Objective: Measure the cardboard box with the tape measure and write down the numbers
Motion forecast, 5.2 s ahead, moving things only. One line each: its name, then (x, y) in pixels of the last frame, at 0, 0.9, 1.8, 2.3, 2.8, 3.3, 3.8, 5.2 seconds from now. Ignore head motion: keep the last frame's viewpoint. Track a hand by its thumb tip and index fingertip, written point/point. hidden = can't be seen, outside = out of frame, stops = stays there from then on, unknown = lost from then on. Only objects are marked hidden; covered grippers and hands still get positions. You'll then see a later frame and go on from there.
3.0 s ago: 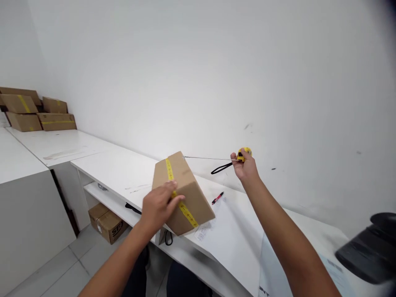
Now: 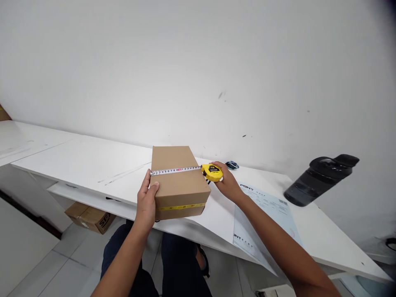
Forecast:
cardboard box with yellow tape: (178, 182) (174, 174) (171, 159) stops
yellow tape measure: (212, 172) (206, 167) (189, 163) (189, 166) stops
left hand: (156, 181)/(149, 169) (154, 168)/(148, 158) (153, 150)/(153, 145) stops
right hand: (212, 177)/(211, 163) (202, 165)/(202, 162) (213, 161)/(214, 162) (207, 167)/(208, 169) (206, 167)/(207, 169) (207, 167)/(208, 169) stops

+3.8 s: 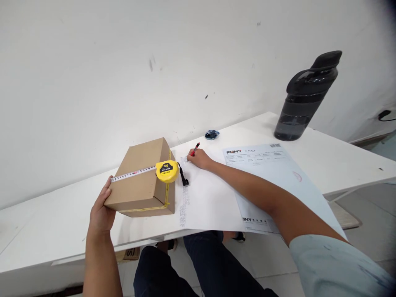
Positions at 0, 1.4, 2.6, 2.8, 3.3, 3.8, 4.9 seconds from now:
cardboard box with yellow tape: (143, 178) (143, 178) (144, 179) (144, 180) (145, 188) (145, 190) (120, 205)
yellow tape measure: (167, 171) (167, 171) (168, 170) (169, 171) (173, 172) (163, 177) (170, 196)
red and black pen: (194, 151) (194, 151) (195, 151) (192, 160) hidden hidden hidden
left hand: (111, 186)/(113, 178) (111, 187)/(113, 178) (111, 187)/(113, 178) (112, 189)/(113, 179) (110, 194)/(115, 183) (109, 197)/(113, 186) (103, 237)/(106, 235)
right hand: (188, 158)/(190, 160) (189, 158)/(191, 160) (189, 155)/(190, 158) (191, 160)/(186, 156) (185, 169)/(176, 152) (168, 180)/(162, 174) (170, 194)/(165, 185)

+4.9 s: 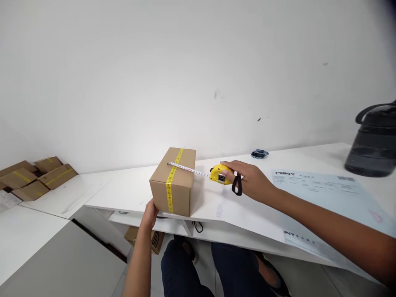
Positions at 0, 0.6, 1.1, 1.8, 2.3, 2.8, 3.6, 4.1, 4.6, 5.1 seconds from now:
cardboard box with yellow tape: (174, 181) (180, 186) (179, 187) (180, 184) (179, 184) (178, 194) (188, 193) (193, 193) (194, 193) (196, 190)
yellow tape measure: (221, 174) (199, 164) (202, 160) (200, 160) (200, 161) (202, 165) (190, 166) (195, 168) (196, 170) (224, 172)
left hand: (160, 197)/(161, 198) (162, 200)/(165, 201) (169, 184)/(156, 177) (170, 183)/(158, 177) (169, 183)/(158, 178) (206, 204)/(182, 184) (155, 172)/(158, 180) (162, 172)/(163, 179) (163, 173)/(164, 177) (165, 172)/(165, 176)
right hand: (223, 171)/(218, 167) (204, 160)/(195, 157) (203, 154)/(198, 153) (196, 162)/(197, 152) (197, 165)/(197, 153) (199, 168)/(198, 157) (188, 170)/(187, 161) (193, 171)/(191, 163) (196, 173)/(194, 164) (225, 177)/(223, 166)

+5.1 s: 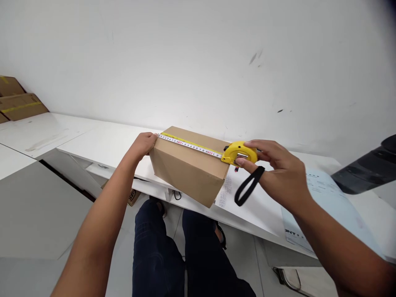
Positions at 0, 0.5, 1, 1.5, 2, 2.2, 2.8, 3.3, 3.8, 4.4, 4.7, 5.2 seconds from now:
cardboard box with yellow tape: (189, 163) (191, 163) (190, 164) (191, 163) (184, 159) (172, 156) (180, 158) (194, 163) (195, 163) (195, 160) stops
yellow tape measure: (239, 153) (250, 158) (251, 154) (268, 154) (237, 147) (224, 140) (222, 145) (254, 156) (266, 155) (250, 150) (237, 145) (240, 145)
left hand: (160, 136)/(159, 141) (159, 136)/(159, 141) (160, 133)/(158, 141) (159, 133)/(157, 144) (142, 160)/(147, 162) (148, 179)/(141, 171) (174, 199)/(155, 183) (160, 162)/(161, 154) (193, 148)/(186, 141) stops
right hand: (239, 159)/(241, 146) (249, 165)/(253, 150) (248, 162)/(251, 145) (269, 155)/(281, 145) (243, 145)/(242, 139) (228, 139)/(229, 133) (221, 149)/(220, 136) (254, 160)/(251, 146) (268, 160)/(264, 146) (252, 153)/(249, 140) (240, 147)/(236, 134) (249, 155)/(247, 138)

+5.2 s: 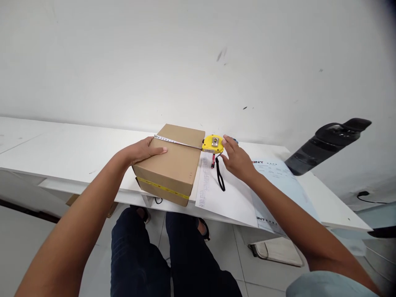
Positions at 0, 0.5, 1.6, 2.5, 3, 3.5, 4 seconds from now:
cardboard box with yellow tape: (170, 163) (169, 163) (174, 158) (181, 152) stops
yellow tape measure: (213, 144) (211, 145) (211, 143) (253, 166) (248, 167) (225, 126) (176, 139)
red and black pen: (213, 161) (213, 160) (223, 135) hidden hidden (227, 147) (226, 145)
left hand: (167, 152)/(163, 144) (167, 151)/(164, 144) (165, 138)/(160, 143) (251, 165)/(243, 134) (257, 166)/(249, 171) (216, 81)/(228, 87) (184, 106)/(190, 108)
right hand: (221, 154)/(219, 137) (219, 159)/(212, 154) (219, 145)/(217, 146) unknown

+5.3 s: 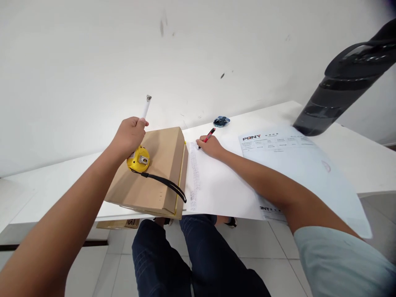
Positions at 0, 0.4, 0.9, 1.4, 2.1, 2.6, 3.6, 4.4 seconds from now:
cardboard box with yellow tape: (152, 172) (152, 172) (152, 172) (152, 172) (152, 172) (152, 172) (151, 190) (155, 180)
yellow tape measure: (139, 159) (140, 158) (142, 158) (142, 158) (142, 159) (140, 168) (190, 184) (186, 177)
red and black pen: (207, 138) (208, 138) (209, 137) (210, 137) (210, 137) (196, 153) hidden hidden
left hand: (146, 121)/(148, 127) (150, 118)/(151, 132) (150, 120)/(151, 133) (148, 120)/(149, 133) (147, 119)/(149, 132) (128, 118)/(136, 132) (120, 171)/(98, 160) (129, 173)/(118, 179)
right hand: (198, 141)/(205, 145) (198, 141)/(206, 145) (201, 142)/(207, 145) (202, 141)/(208, 145) (203, 141)/(208, 144) (199, 145)/(194, 141) (180, 197)/(189, 179) (180, 190)/(189, 177)

